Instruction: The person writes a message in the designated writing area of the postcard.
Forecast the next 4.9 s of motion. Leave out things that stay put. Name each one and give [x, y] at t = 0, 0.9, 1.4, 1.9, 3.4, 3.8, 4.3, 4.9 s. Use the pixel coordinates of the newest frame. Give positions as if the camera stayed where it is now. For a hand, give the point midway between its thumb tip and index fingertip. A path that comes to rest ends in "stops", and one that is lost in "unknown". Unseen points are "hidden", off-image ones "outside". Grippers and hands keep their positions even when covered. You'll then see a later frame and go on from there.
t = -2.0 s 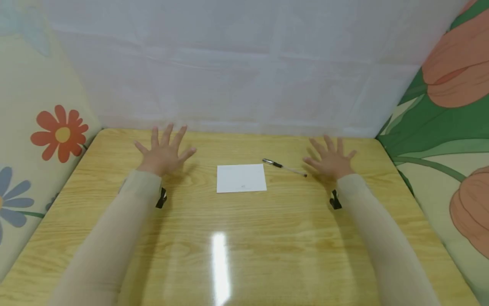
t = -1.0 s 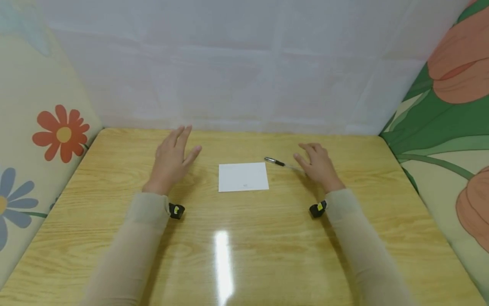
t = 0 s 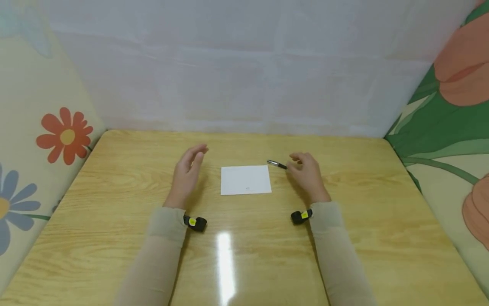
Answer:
clear pen with black grip: [289, 168] [288, 169] [289, 168] [288, 167] [270, 168] [263, 172] [257, 175] [255, 176]
clear pen cap with black clip: [273, 162] [273, 162] [272, 161] [271, 160] [252, 160] [245, 166] [238, 170] [236, 173]
left hand: [189, 149] [194, 158] [196, 159] [197, 162] [205, 167] [211, 168] [216, 170] [217, 170]
right hand: [272, 159] [272, 167] [272, 168] [271, 166] [253, 167] [247, 171] [242, 174] [238, 175]

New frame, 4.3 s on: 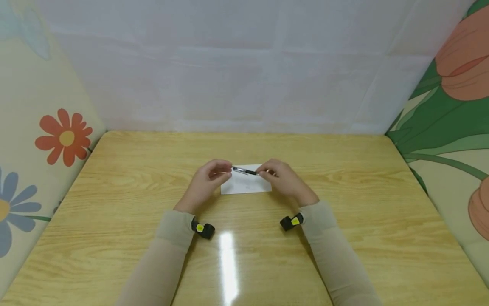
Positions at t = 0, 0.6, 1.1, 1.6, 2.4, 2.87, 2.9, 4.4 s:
clear pen with black grip: [258, 173] [257, 175] [255, 175] [251, 169] [250, 163] [254, 162] [254, 162] [261, 167]
clear pen cap with black clip: [238, 169] [237, 172] [235, 171] [230, 166] [227, 161] [231, 161] [231, 161] [237, 167]
left hand: [217, 169] [218, 170] [216, 169] [210, 165] [207, 159] [210, 160] [210, 161] [220, 166]

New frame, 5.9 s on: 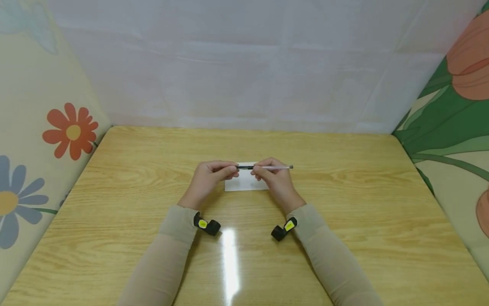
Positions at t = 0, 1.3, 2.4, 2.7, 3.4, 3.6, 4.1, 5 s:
clear pen with black grip: [262, 167] [292, 159] stops
clear pen cap with black clip: [238, 167] [208, 156] [193, 150] [188, 149] [177, 150] [176, 151] [178, 156] [180, 159]
left hand: [221, 166] [196, 158] [177, 153] [171, 152] [162, 153] [161, 154] [160, 157] [162, 160]
right hand: [238, 166] [264, 155] [272, 155] stops

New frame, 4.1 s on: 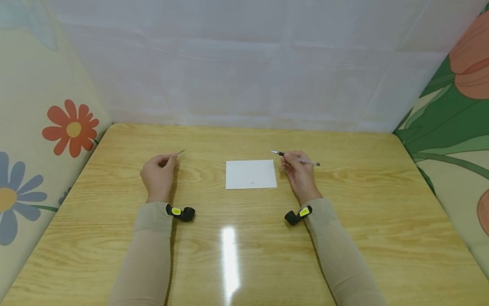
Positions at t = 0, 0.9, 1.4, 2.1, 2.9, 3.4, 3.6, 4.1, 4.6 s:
left hand: [161, 154] [162, 158] [162, 157] [172, 154] [197, 158] [205, 163] [208, 166] [209, 169] [210, 173]

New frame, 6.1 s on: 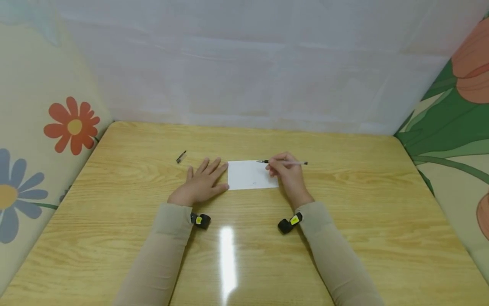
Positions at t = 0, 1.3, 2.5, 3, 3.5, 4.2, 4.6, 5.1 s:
clear pen with black grip: [282, 162] [261, 151] [255, 154] [253, 155] [256, 155] [254, 156] stops
right hand: [254, 160] [232, 150] [227, 155] [227, 156] [228, 155] [228, 157] stops

